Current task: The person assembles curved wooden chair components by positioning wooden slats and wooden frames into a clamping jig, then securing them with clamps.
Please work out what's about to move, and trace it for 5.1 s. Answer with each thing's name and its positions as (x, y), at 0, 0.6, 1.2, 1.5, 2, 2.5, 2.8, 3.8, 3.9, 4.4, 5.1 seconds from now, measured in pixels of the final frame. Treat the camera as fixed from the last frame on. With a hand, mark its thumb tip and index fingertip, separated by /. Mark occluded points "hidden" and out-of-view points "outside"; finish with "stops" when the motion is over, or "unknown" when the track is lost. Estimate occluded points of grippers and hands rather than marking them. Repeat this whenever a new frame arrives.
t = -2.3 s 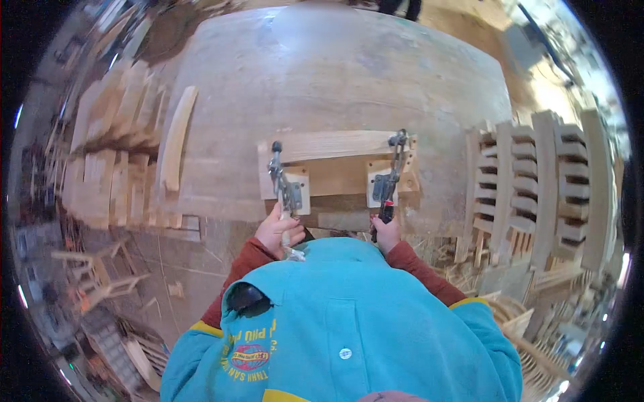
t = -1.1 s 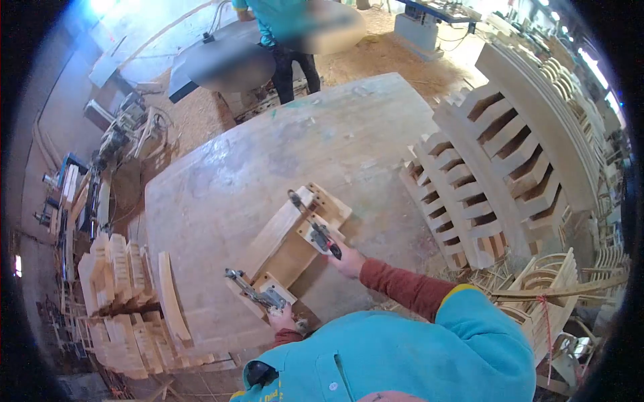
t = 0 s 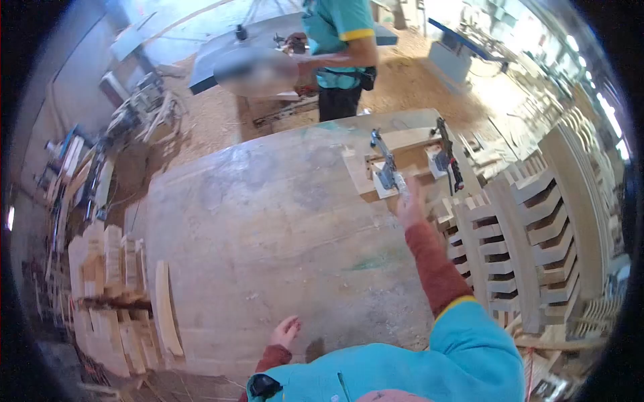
wooden clamping jig with pale handles: (287, 50) (287, 50) (287, 50) (287, 50) (248, 223) (250, 219) (263, 265) (316, 327) (314, 325) (320, 317) (320, 317)
curved wooden slat: hidden (241, 228) (241, 228) (241, 228) (206, 238) (212, 229) (226, 280) (302, 357) (302, 353) (316, 299) (426, 302)
left hand: (296, 325)/(296, 317) (324, 350)/(323, 340) (327, 356)/(329, 345) (317, 340)/(318, 329) (279, 212)/(258, 190) (299, 199)/(285, 187) (301, 311)/(297, 300) (215, 359)/(215, 352) (221, 333)/(217, 325) (269, 324)/(267, 295) (328, 371)/(344, 355)
right hand: (403, 198)/(409, 175) (395, 343)/(389, 332) (392, 342)/(385, 332) (390, 339)/(383, 328) (392, 336)/(386, 326) (389, 332)/(383, 321) (375, 301)/(378, 275) (341, 395)/(355, 393) (338, 392)/(353, 391) outside/(347, 396) (417, 328)/(439, 305)

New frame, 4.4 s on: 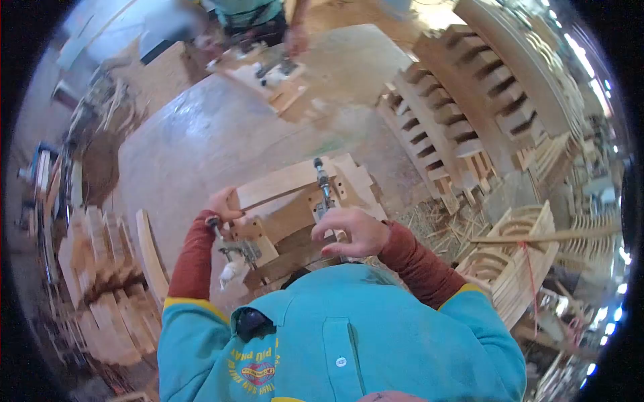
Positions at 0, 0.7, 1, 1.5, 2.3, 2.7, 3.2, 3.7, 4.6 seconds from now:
curved wooden slat: (282, 182) (385, 157) (395, 164) (393, 176) stops
curved wooden slat: hidden (521, 66) (521, 66) (526, 63) (390, 97) (288, 157) (260, 188) (265, 196) (283, 188)
left hand: (241, 214)/(235, 189) (291, 199)/(297, 160) (271, 220)/(270, 190) (227, 225)/(220, 201) (244, 163)/(248, 130) (256, 155)/(264, 161) (252, 177)/(254, 172) (251, 194)/(256, 187) (252, 200)/(252, 182)
right hand: (328, 248)/(321, 236) (386, 187)/(401, 158) (393, 186)/(405, 161) (533, 67)/(545, 57) (483, 103)/(470, 88) (339, 163)/(314, 151) (322, 234)/(322, 217) (328, 237)/(335, 225) (326, 236)/(335, 214)

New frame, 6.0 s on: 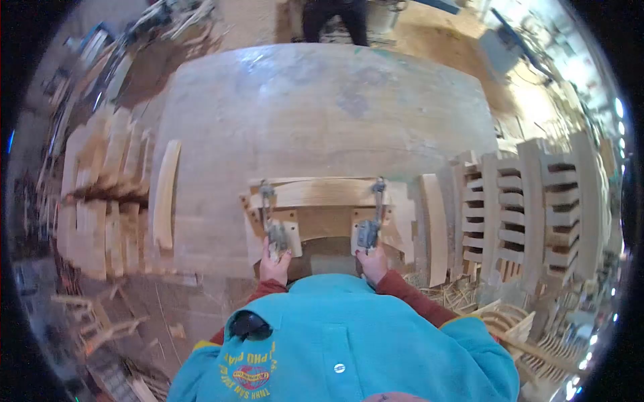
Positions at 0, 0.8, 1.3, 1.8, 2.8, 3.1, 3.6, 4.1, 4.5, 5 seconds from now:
wooden clamping jig with a red-and-black handle: hidden outside outside outside outside outside (283, 152) (291, 198) (327, 213) (342, 214)
wooden clamping jig with pale handles: (325, 219) (382, 111) (419, 101) (410, 104) stops
curved wooden slat: hidden hidden hidden hidden (247, 120) (247, 120) (253, 145) (284, 178) (331, 191) (337, 185)
curved wooden slat: (324, 192) (390, 71) (416, 71) (396, 77) (396, 77) (396, 77) (396, 77) hidden hidden hidden
left hand: (287, 253)/(269, 239) (342, 144)/(335, 130) (276, 218)/(256, 201) (271, 214)/(258, 203) (171, 230)/(156, 222) (288, 161)/(289, 132) (320, 208)/(311, 205) (266, 254)/(245, 239) (285, 263)/(270, 237) (289, 253)/(277, 227)
right hand: (357, 248)/(365, 236) (426, 108)/(431, 105) (462, 115)/(472, 107) (357, 242)/(350, 223) (365, 252)/(369, 233) (358, 263)/(362, 244) (380, 265)/(389, 246) (337, 214)/(351, 195) (375, 250)/(380, 238) (376, 294)/(381, 269)

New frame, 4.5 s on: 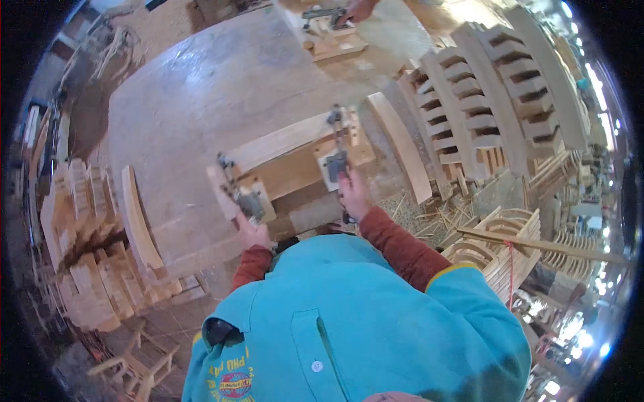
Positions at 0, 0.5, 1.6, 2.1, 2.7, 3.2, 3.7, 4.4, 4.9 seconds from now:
wooden clamping jig with a red-and-black handle: (292, 169) (303, 163) (310, 160) (297, 161) stops
curved wooden slat: (281, 142) (285, 133) (285, 133) (221, 127) (127, 224) (122, 225) (108, 248) (135, 218) (135, 218)
curved wooden slat: (404, 146) (404, 146) (404, 146) (404, 146) hidden hidden hidden (396, 136) (402, 130)
left hand: (259, 225)/(235, 205) (256, 211)/(236, 191) (233, 171)/(206, 160) (204, 162)/(189, 144) (156, 237)/(139, 241) (161, 237)/(140, 239) (159, 235)/(141, 236) (208, 248)/(207, 246) (193, 227)/(201, 230)
right hand: (340, 177)/(342, 164) (349, 213)/(346, 187) (224, 209)/(221, 215) (303, 196)/(307, 164) (279, 184)/(283, 151) (305, 190)/(311, 158) (305, 185)/(309, 152) (403, 170)/(416, 150) (404, 166)/(411, 154)

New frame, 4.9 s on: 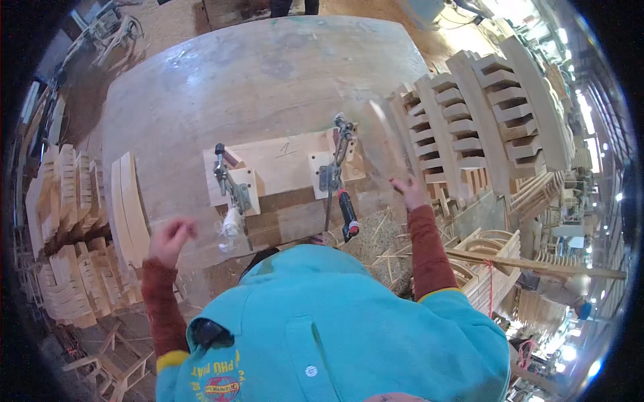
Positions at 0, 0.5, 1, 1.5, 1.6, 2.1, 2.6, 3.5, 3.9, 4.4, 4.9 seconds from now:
curved wooden slat: (392, 149) (302, 70) (281, 134) (286, 143) (285, 144) (291, 141) (296, 138) (274, 146) (279, 141) stops
left hand: (187, 225)/(194, 228) (286, 80)/(275, 45) (258, 124)/(262, 120) (277, 133)/(283, 129) (279, 134)/(285, 130) (283, 131)/(289, 129) (283, 131)/(289, 127) (243, 232)/(231, 209) (246, 217)/(228, 199) (252, 212)/(238, 201) (249, 199)/(228, 197)
right hand: (392, 182)/(399, 172) (357, 182)/(383, 140) (346, 211)/(351, 196) (350, 214)/(358, 195) (349, 215)/(356, 196) (331, 215)/(349, 200) (329, 201)/(341, 186) (323, 206)/(329, 199) (323, 203)/(327, 199) (321, 199)/(329, 191) (319, 198)/(329, 183)

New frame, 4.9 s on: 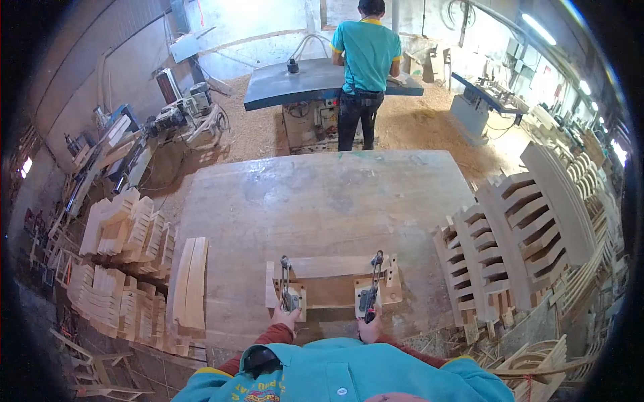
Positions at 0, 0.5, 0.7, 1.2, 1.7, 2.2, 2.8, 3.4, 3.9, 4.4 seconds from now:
wooden clamping jig with a red-and-black handle: (331, 289) (329, 282) (329, 261) (373, 208) (406, 184) (404, 190) stops
wooden clamping jig with pale handles: hidden hidden hidden (394, 77) (394, 77) (394, 77) (394, 77) (394, 77) (293, 230) (293, 242)
curved wooden slat: (328, 266) (324, 259) (321, 239) (367, 184) (406, 162) (405, 168) stops
curved wooden slat: hidden hidden hidden hidden hidden hidden hidden (276, 224) (262, 229) (264, 244)
left hand: (298, 309)/(281, 303) (300, 303)/(282, 295) (313, 288)/(301, 285) (316, 241)/(317, 236) (289, 315)/(273, 302) (288, 319)/(272, 302) unknown
right hand: (358, 319)/(369, 308) (361, 303)/(369, 292) (369, 263)/(376, 248) (412, 197)/(413, 182) (425, 194)/(426, 178) (367, 318)/(361, 303) (357, 334)/(351, 320) (363, 335)/(359, 321) (366, 344)/(367, 330) (364, 336)/(367, 319)

